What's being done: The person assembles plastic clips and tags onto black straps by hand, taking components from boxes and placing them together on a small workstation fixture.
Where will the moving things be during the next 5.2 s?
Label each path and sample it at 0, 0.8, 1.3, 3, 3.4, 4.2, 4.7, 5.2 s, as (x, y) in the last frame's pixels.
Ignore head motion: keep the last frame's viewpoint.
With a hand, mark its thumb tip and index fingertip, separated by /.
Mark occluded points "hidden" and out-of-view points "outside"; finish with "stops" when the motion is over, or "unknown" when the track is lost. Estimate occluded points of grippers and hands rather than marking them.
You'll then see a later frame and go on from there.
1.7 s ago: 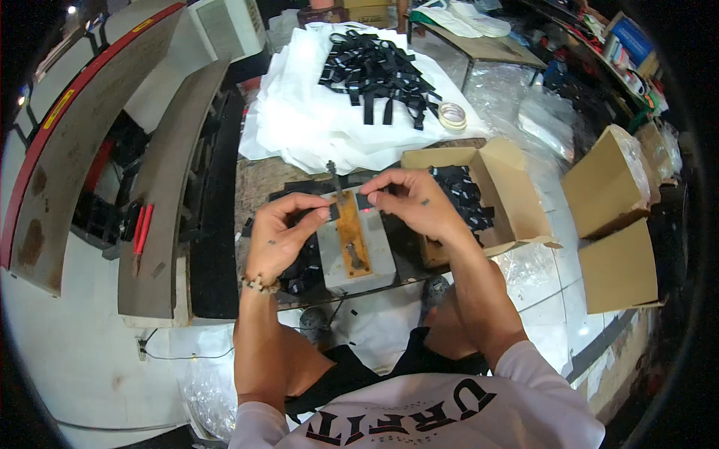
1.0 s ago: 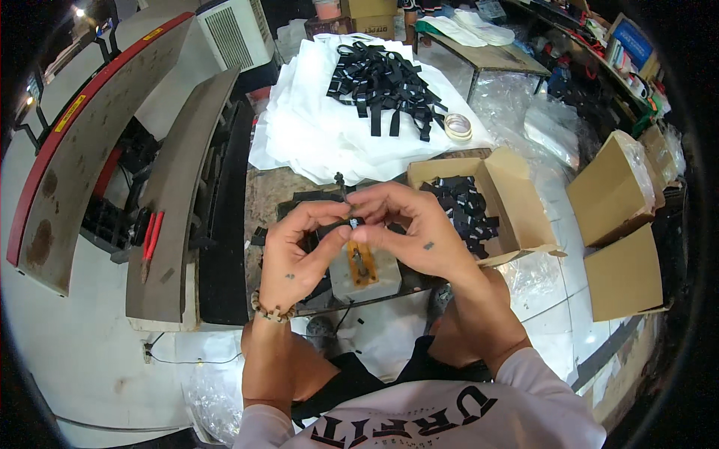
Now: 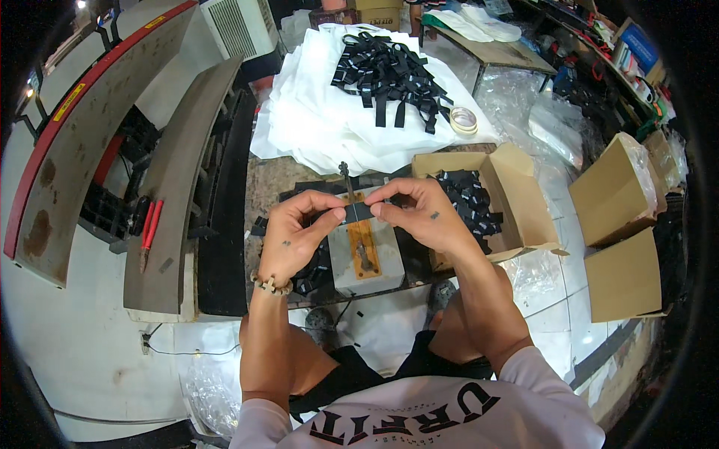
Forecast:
black label strap: (356, 212) (350, 214) (330, 208) (357, 211) (358, 211) (329, 209) (330, 238) (308, 234)
short black label piece: hidden (368, 212) (455, 177) hidden hidden hidden hidden hidden
left hand: (341, 213)/(341, 206) (341, 214)/(344, 207) (319, 210)/(321, 199) (338, 212)/(340, 206) (339, 212)/(341, 207) (318, 216)/(318, 197) (321, 244)/(318, 232) (293, 239)/(289, 226)
right hand: (376, 208)/(370, 203) (380, 208)/(375, 205) (451, 188)/(451, 177) (376, 205)/(370, 199) (375, 206)/(370, 200) (390, 192)/(383, 182) (350, 233)/(331, 209) (319, 250)/(322, 211)

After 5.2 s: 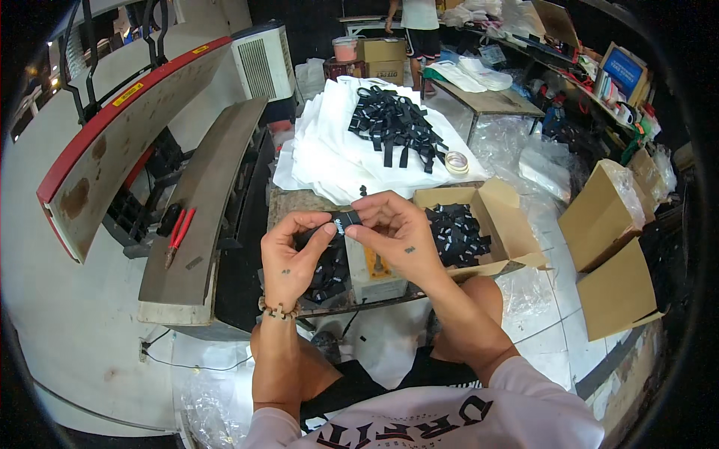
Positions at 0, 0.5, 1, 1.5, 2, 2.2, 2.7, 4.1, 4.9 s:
black label strap: (343, 223) (343, 223) (348, 224) (342, 244) (355, 242) (357, 237) (369, 216) (379, 221) (405, 216)
left hand: (331, 227)/(328, 218) (333, 227)/(328, 219) (337, 229)/(331, 221) (332, 228)/(349, 224) (351, 245)/(346, 231) (355, 241)/(352, 226) (351, 217)/(351, 208) (361, 220)/(361, 219) (337, 234)/(336, 233)
right hand: (351, 234)/(355, 207) (354, 229)/(355, 212) (359, 228)/(359, 214) (381, 235)/(374, 230) (385, 247)/(377, 216) (373, 238)/(366, 219) (390, 214)/(385, 206) (396, 217)/(393, 210) (418, 214)/(414, 207)

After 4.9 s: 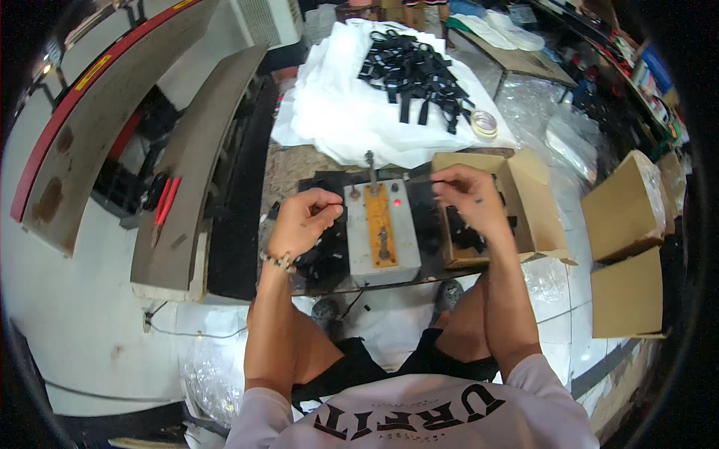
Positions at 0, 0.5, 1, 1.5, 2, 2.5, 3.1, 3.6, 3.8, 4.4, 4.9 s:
black label strap: (422, 189) (486, 197) hidden hidden hidden hidden hidden hidden hidden hidden hidden
black label strap: hidden hidden (321, 185) (284, 163) (305, 263) (306, 363) (376, 362) (382, 337) (381, 343) (385, 353) (384, 361)
left hand: (337, 207)/(337, 204) (290, 190)/(285, 184) (327, 191)/(315, 178) (257, 152)/(267, 136) (287, 255)/(280, 235) (282, 373)/(280, 352) (366, 363)/(366, 359) (382, 344)/(379, 336) (376, 347)/(375, 342) (311, 299)/(300, 282) (295, 237)/(289, 214)
right hand: (438, 188)/(434, 179) (484, 198)/(484, 194) (483, 204)/(485, 201) (481, 198)/(489, 191) (293, 298)/(294, 237) (394, 346)/(380, 335) (377, 381)/(368, 369) (389, 338)/(386, 332) (388, 346)/(384, 342) (401, 349)/(395, 349) (405, 357)/(399, 354)

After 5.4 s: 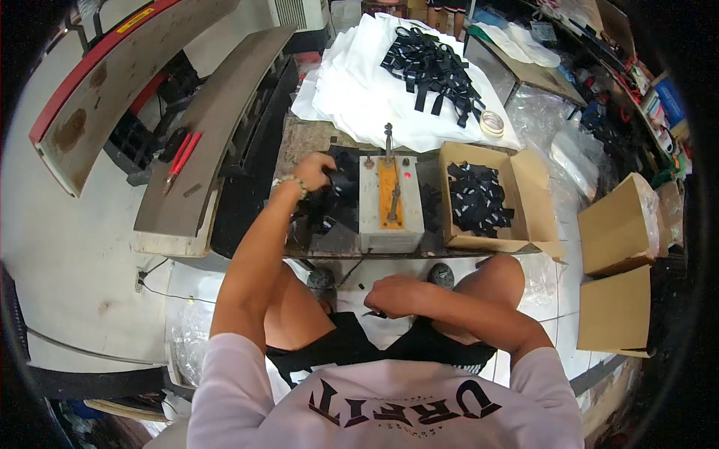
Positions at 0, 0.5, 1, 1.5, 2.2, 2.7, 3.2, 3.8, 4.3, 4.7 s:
black label strap: (374, 313) (354, 296) (357, 311) (361, 302) (354, 286) hidden hidden hidden hidden hidden
black label strap: hidden hidden hidden hidden (344, 221) (290, 145) (296, 154) (328, 226) (358, 143) (393, 148)
small pile of black straps: (328, 196) (332, 189) (326, 189) (343, 165) (335, 161) stops
left hand: (323, 176)/(333, 166) (326, 181)/(333, 158) (302, 206)/(296, 179) (329, 186)/(334, 149) (340, 222)/(338, 220) (281, 138)/(290, 132) (290, 139)/(297, 145) (330, 245)/(358, 211) (346, 143)/(349, 139) (384, 149)/(386, 142)
right hand: (386, 307)/(381, 307) (369, 307)/(364, 308) (369, 310)/(366, 309) (373, 301)/(370, 301) (365, 304)/(361, 303) (360, 307)/(356, 303) (361, 306)/(360, 303) (333, 256)/(326, 247) (425, 115)/(413, 118) (406, 148)/(402, 141)

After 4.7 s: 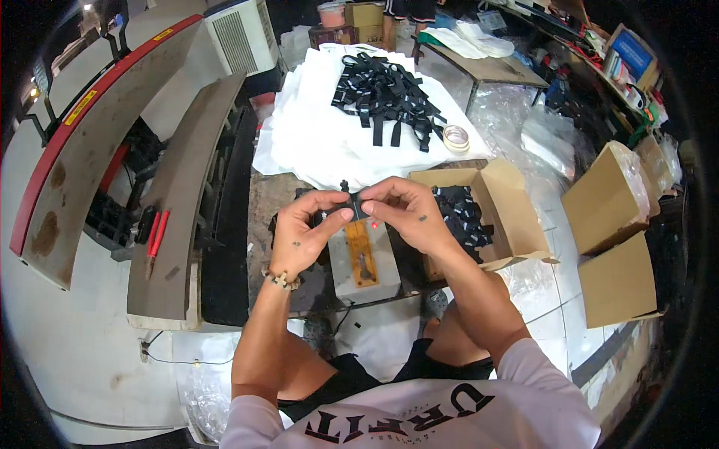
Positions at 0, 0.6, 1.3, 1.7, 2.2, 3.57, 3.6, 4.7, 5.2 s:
right hand: (366, 206)/(362, 198) (364, 215)/(359, 210) (366, 215)/(362, 211) (368, 213)/(364, 211) (373, 205)/(374, 193) (386, 214)/(377, 212) (386, 214)/(377, 212) (390, 204)/(384, 198) (387, 208)/(383, 202)

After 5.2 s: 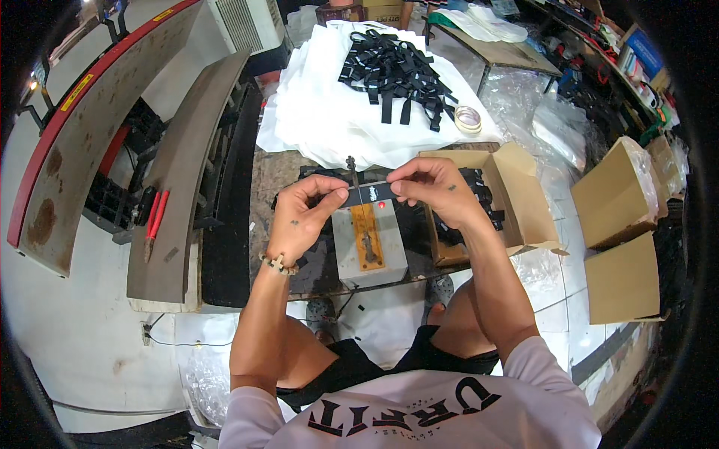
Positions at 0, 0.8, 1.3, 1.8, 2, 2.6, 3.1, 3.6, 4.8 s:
black label strap: (366, 194) (348, 198) (367, 194) (368, 193) (369, 193) (370, 194) (348, 197) (360, 193) (360, 194)
left hand: (343, 193)/(345, 189) (339, 195)/(341, 191) (359, 198)/(360, 191) (346, 192)/(348, 188) (349, 192)/(350, 189) (351, 193)/(352, 192) (342, 192)/(346, 188) (331, 183)/(342, 180) (348, 191)/(346, 184)
right hand: (395, 187)/(391, 181) (404, 192)/(400, 185) (372, 203)/(364, 189) (392, 186)/(387, 179) (395, 187)/(388, 180) (394, 191)/(390, 184) (436, 186)/(439, 179) (387, 192)/(383, 173) (374, 192)/(373, 184)

